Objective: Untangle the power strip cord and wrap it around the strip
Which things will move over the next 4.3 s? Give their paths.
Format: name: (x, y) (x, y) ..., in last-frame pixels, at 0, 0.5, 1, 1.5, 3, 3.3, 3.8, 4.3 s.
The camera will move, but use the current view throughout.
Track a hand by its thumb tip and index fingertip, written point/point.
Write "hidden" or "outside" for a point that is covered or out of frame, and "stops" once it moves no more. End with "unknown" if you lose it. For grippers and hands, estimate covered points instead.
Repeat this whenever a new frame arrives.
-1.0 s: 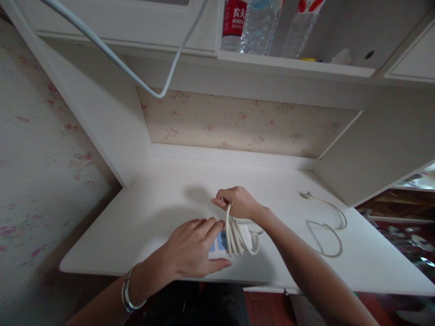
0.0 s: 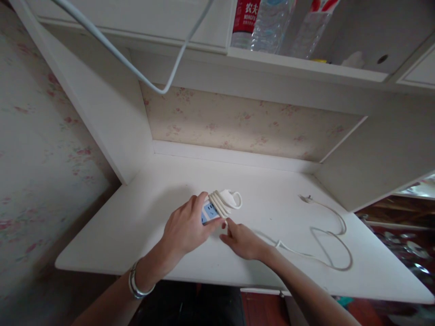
white power strip with cord: (213, 208) (212, 213) (231, 245) (214, 211) (208, 205) (201, 198) (222, 239) (213, 209)
left hand: (219, 219)/(208, 197) (209, 224)/(209, 201) (226, 262)/(230, 232) (203, 224)/(210, 206) (202, 216)/(203, 200) (197, 206)/(196, 198) (214, 250)/(217, 233) (207, 221)/(206, 206)
right hand: (223, 235)/(221, 229) (231, 234)/(245, 236) (219, 193)/(238, 205) (223, 206)/(224, 222) (220, 212)/(224, 222) (218, 221)/(224, 228) (215, 195)/(223, 206) (219, 213)/(222, 220)

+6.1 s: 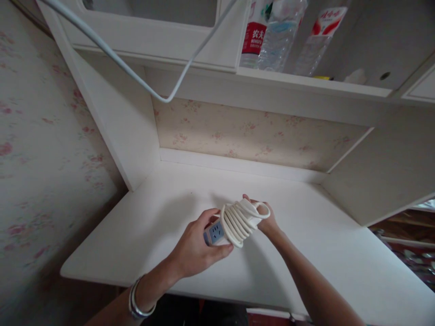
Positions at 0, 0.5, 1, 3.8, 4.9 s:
white power strip with cord: (231, 225) (224, 213) (230, 215) (220, 218) (243, 263)
left hand: (231, 251)/(224, 214) (227, 231)/(219, 201) (231, 233)/(225, 206) (223, 230)/(220, 208) (230, 284)/(238, 262)

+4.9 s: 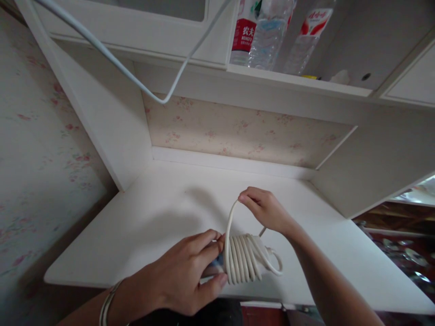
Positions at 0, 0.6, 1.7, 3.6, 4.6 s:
white power strip with cord: (235, 259) (220, 226) (238, 279) (230, 226) (236, 225)
left hand: (222, 280)/(230, 259) (203, 242)/(205, 219) (213, 290)/(226, 275) (225, 243)/(225, 226) (239, 261)/(235, 234)

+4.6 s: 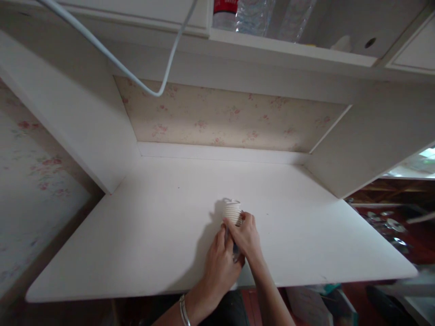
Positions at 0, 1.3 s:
left hand: (237, 254)/(233, 227) (205, 249)/(211, 249)

